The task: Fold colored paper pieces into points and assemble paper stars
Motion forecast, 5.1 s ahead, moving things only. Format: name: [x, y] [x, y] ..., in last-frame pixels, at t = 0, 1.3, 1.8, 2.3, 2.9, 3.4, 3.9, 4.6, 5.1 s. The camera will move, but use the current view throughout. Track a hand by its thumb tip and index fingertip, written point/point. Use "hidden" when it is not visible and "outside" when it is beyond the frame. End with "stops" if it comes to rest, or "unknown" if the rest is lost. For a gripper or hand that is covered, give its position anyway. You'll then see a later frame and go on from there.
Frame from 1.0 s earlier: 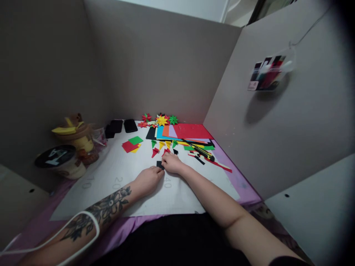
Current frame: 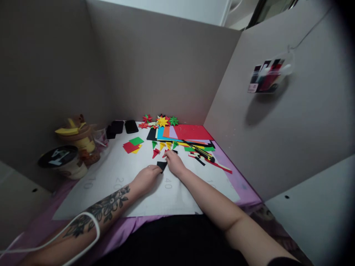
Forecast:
right hand: [168, 158]/[163, 157] [163, 166]/[162, 166] [163, 165]/[163, 166] [163, 164]/[164, 165] [170, 160]/[165, 159] [169, 169]/[163, 171] [167, 172]/[160, 173] [166, 176]/[162, 178] [169, 175]/[164, 178]

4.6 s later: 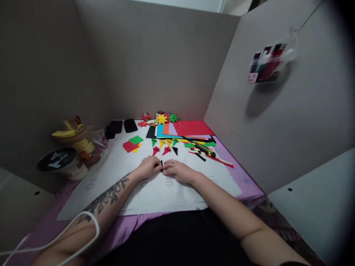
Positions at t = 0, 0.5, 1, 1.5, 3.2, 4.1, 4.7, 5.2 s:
black folded paper piece: [161, 165] [162, 165] [161, 164] [162, 164] [159, 165] [161, 166] [157, 157] [155, 159]
left hand: [162, 167]/[161, 168] [160, 166]/[160, 167] [160, 166]/[160, 167] [160, 166]/[160, 167] [154, 161]/[153, 161] [160, 167]/[159, 166] [157, 159]/[153, 160] [158, 161]/[157, 155]
right hand: [166, 174]/[162, 176] [169, 173]/[164, 175] [170, 172]/[162, 174] [168, 173]/[163, 175] [168, 176]/[163, 177] [170, 178]/[164, 178] [163, 159]/[162, 161] [162, 160]/[162, 163]

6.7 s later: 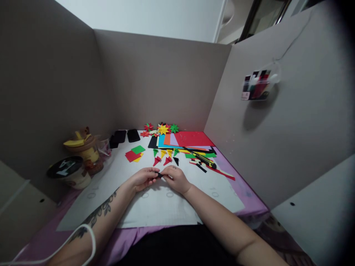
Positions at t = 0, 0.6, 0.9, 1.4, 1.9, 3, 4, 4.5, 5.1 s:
right hand: [165, 175]/[160, 175] [164, 172]/[165, 169] [165, 172]/[165, 169] [165, 172]/[164, 170] [165, 173]/[164, 171] [165, 172]/[164, 172] [165, 171]/[165, 168] [164, 176]/[165, 174] [163, 174]/[165, 172]

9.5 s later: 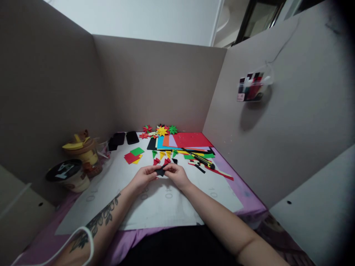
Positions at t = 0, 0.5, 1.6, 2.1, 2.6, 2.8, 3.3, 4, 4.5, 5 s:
left hand: [160, 174]/[161, 167] [161, 174]/[161, 172] [162, 173]/[159, 167] [163, 175]/[162, 174] [159, 171]/[158, 176] [159, 172]/[159, 176] [154, 165]/[154, 169] [159, 174]/[162, 169] [157, 170]/[157, 172] [157, 170]/[160, 170]
right hand: [165, 173]/[164, 170] [164, 173]/[164, 169] [163, 173]/[169, 168] [163, 172]/[168, 168] [163, 174]/[164, 168] [163, 176]/[162, 170] [166, 172]/[166, 168] [167, 170]/[164, 168] [167, 164]/[166, 168] [164, 167]/[164, 168]

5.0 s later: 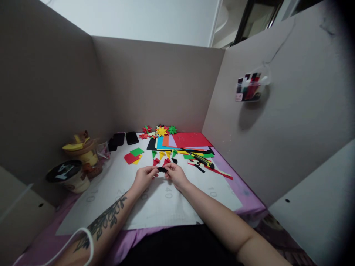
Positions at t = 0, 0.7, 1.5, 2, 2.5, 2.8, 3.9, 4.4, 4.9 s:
black folded paper piece: [162, 170] [163, 175] [162, 176] [161, 178] [160, 173] [163, 172] [162, 166] [163, 163] [167, 155]
left hand: [157, 170]/[160, 170] [160, 175]/[162, 174] [160, 174]/[161, 176] [160, 173]/[160, 176] [160, 180]/[162, 164] [159, 177]/[161, 164] unknown
right hand: [164, 167]/[164, 168] [164, 172]/[163, 174] [165, 174]/[162, 175] [163, 174]/[163, 177] [163, 171]/[165, 174] [165, 168]/[167, 172] [163, 164]/[164, 167] [166, 162]/[166, 163] [170, 153]/[172, 156]

